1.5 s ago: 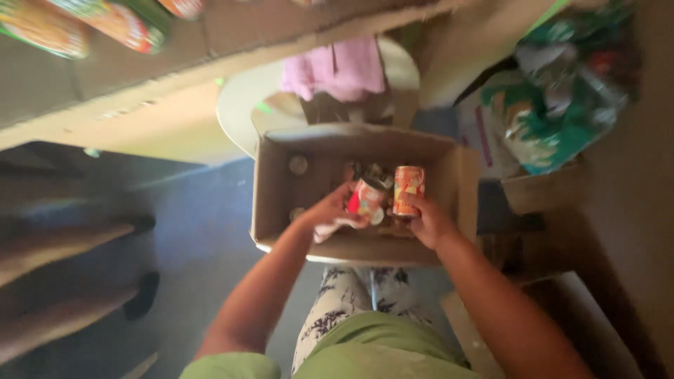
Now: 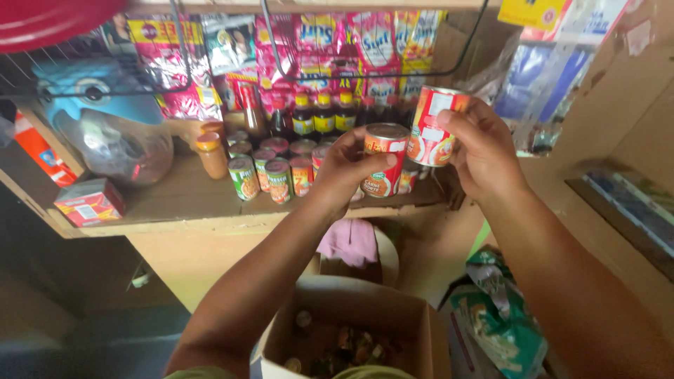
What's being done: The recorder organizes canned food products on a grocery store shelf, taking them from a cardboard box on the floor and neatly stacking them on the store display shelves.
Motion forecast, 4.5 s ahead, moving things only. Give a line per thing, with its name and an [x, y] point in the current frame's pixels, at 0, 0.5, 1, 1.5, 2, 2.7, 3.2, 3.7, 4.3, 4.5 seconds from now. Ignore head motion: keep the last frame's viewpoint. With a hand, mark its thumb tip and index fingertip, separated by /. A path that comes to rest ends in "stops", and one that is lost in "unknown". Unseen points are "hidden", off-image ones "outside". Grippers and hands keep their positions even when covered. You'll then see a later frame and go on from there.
orange Lucky 7 can: [437, 126] outside outside outside outside outside outside outside outside hidden
orange Lucky 7 can: [383, 160] outside outside outside outside outside outside outside outside hidden
left hand: [390, 157]/[384, 133] outside outside outside outside outside outside outside outside [336, 6]/[326, 9]
right hand: [449, 114]/[449, 103] outside outside outside outside outside outside outside outside [384, 16]/outside

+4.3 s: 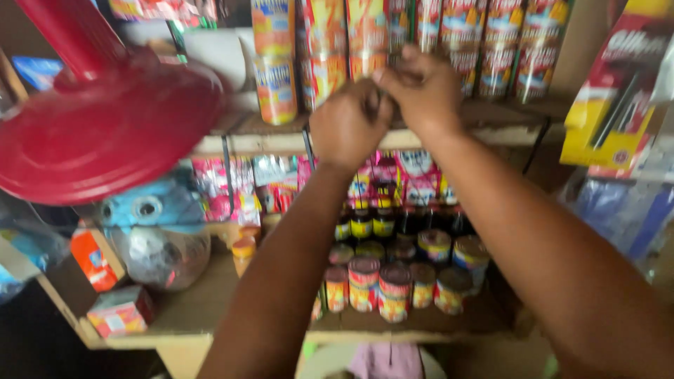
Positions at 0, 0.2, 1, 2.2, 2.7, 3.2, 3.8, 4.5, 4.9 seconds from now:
green Fresca tuna can: hidden hidden hidden outside outside outside [494, 356] [453, 283] [480, 210]
green Fresca tuna can: hidden hidden hidden outside outside outside outside [432, 352] [449, 292]
left hand: [387, 99]/[373, 101] [382, 143]/[372, 146] outside outside outside outside outside [428, 347]/[441, 325] [452, 286]/[450, 263]
right hand: [379, 76]/[400, 57] [432, 150]/[446, 135] outside outside outside outside/[511, 365] [499, 347]/[489, 319] [459, 300]/[452, 277] [462, 268]/[469, 219]

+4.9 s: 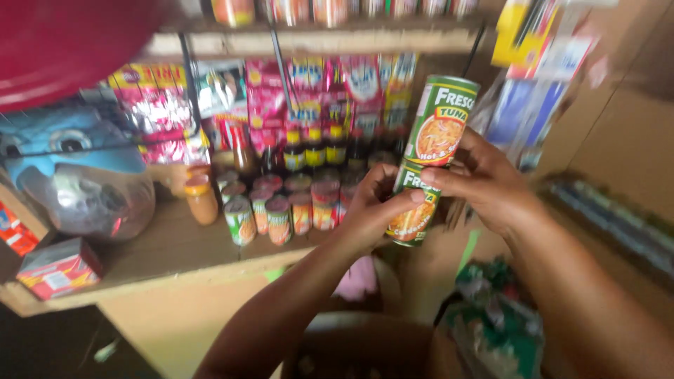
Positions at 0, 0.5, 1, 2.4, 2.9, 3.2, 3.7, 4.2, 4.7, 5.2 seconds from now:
green Fresca tuna can: [441, 121] outside outside hidden hidden hidden hidden hidden hidden hidden
green Fresca tuna can: [413, 204] [427, 22] outside hidden hidden hidden hidden hidden hidden outside
green Fresca tuna can: [278, 220] [278, 220] [278, 220] [278, 220] [278, 220] [268, 224] [275, 230] [336, 218] [371, 223] [420, 151]
green Fresca tuna can: [240, 220] [240, 220] [240, 220] [240, 220] [240, 220] [230, 225] [250, 237] [313, 255] [365, 269] [402, 208]
left hand: [417, 197]/[411, 179] [431, 26]/outside [382, 8]/outside [392, 113]/[377, 115] [243, 230]/[224, 216] [249, 232]/[215, 224] [265, 250]/[237, 234] [324, 274]/[309, 246] [372, 283]/[358, 250] [412, 229]/[404, 188]
right hand: [429, 176]/[430, 133] outside outside [420, 127]/[406, 114] [290, 240]/[290, 213] [266, 240]/[266, 211] [269, 244]/[275, 222] [338, 226]/[351, 202] [373, 236]/[392, 192] [417, 194]/[423, 153]

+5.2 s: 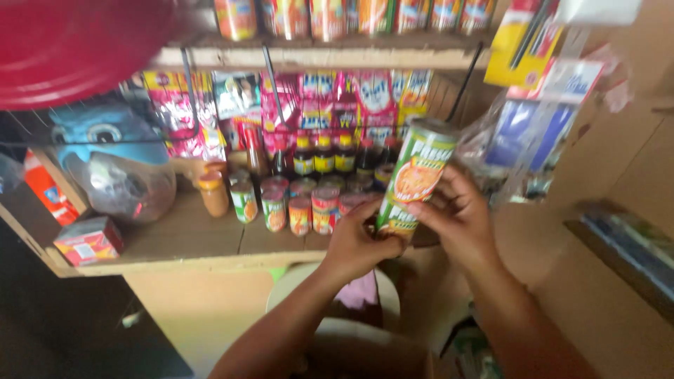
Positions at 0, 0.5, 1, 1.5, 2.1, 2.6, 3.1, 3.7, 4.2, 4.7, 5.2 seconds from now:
green Fresca tuna can: [421, 163] outside outside outside outside stops
green Fresca tuna can: [398, 219] [472, 26] outside outside outside stops
green Fresca tuna can: [274, 210] hidden hidden hidden hidden hidden [282, 212] [296, 232] [308, 244] [357, 223] [410, 221]
green Fresca tuna can: [243, 200] [243, 200] [243, 200] [243, 200] [243, 200] [243, 200] [243, 200] [255, 200] [271, 222] [336, 259] [396, 269]
left hand: [404, 242]/[403, 199] [489, 22]/outside [408, 20]/[401, 16] [407, 24]/[395, 6] [413, 14]/[411, 10] [306, 211]/[306, 205] [296, 229]/[266, 212] [264, 209]/[242, 201] [285, 240]/[267, 227] [349, 282]/[340, 255] [403, 289]/[397, 262]
right hand: [414, 206]/[424, 166] outside outside outside outside [349, 212]/[353, 191] [296, 258]/[299, 233] [288, 249]/[302, 225] [299, 266]/[310, 246] [350, 243]/[356, 227] [400, 248]/[405, 230]

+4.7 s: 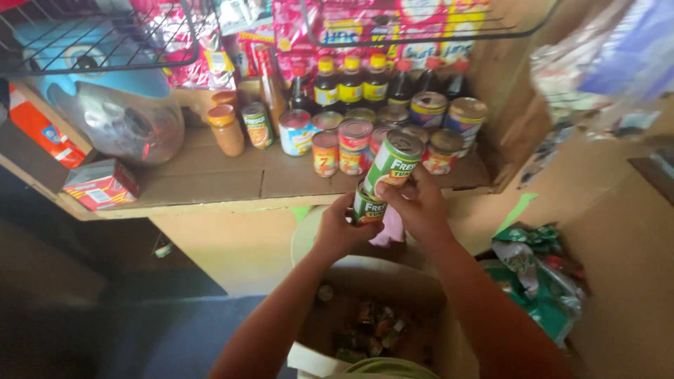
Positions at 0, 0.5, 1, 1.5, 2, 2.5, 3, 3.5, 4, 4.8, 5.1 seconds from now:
green Fresca tuna can: [393, 164] [476, 169] hidden hidden outside outside outside stops
green Fresca tuna can: [369, 205] [453, 226] [664, 94] outside outside outside outside outside outside outside outside
left hand: [379, 227]/[368, 197] [444, 239]/[436, 208] [601, 133]/[548, 68] outside outside outside outside outside outside outside outside
right hand: [383, 187]/[390, 167] [444, 193]/[450, 172] [616, 39]/outside outside outside outside outside outside outside outside outside

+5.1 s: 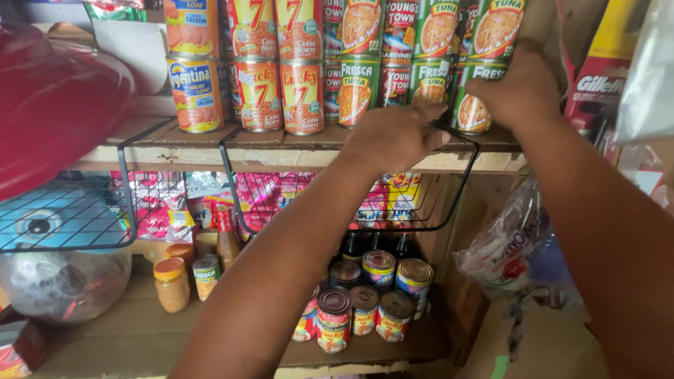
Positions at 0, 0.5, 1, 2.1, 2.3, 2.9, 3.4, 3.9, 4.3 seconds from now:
left hand: [447, 137]/[441, 103] [463, 141]/[471, 86] [462, 146]/[470, 91] [450, 134]/[445, 132] unknown
right hand: [470, 87]/[494, 66] [481, 85]/[534, 31] [480, 91]/[545, 21] [468, 123]/[476, 121] [435, 228]/[446, 224] outside outside outside outside

